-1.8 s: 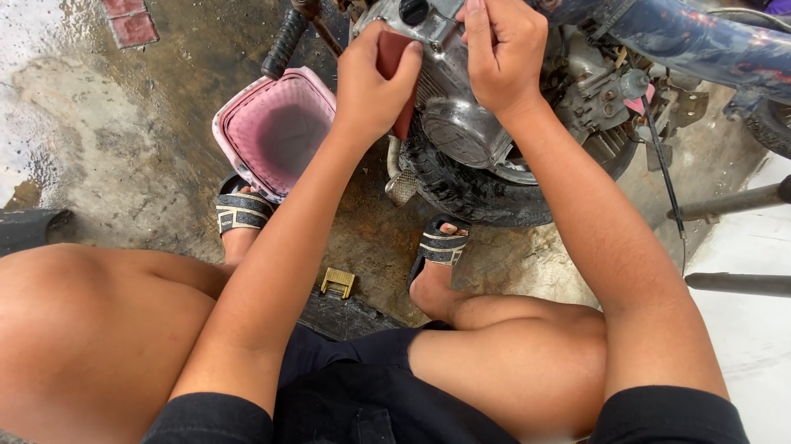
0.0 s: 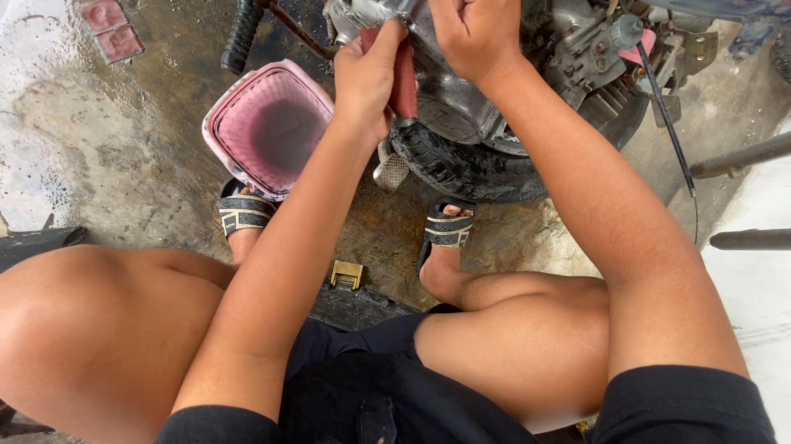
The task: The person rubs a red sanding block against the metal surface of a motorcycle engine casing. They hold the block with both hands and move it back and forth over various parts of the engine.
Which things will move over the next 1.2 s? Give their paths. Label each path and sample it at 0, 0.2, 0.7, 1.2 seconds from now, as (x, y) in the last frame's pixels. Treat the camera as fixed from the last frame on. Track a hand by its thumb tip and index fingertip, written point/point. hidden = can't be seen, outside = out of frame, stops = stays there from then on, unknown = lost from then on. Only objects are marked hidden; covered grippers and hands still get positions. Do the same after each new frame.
red sanding pad: (400, 74) (383, 71) (384, 69) (390, 71)
left hand: (403, 25)/(393, 44) (384, 21)/(374, 44) (386, 23)/(385, 40) (398, 34)/(394, 49)

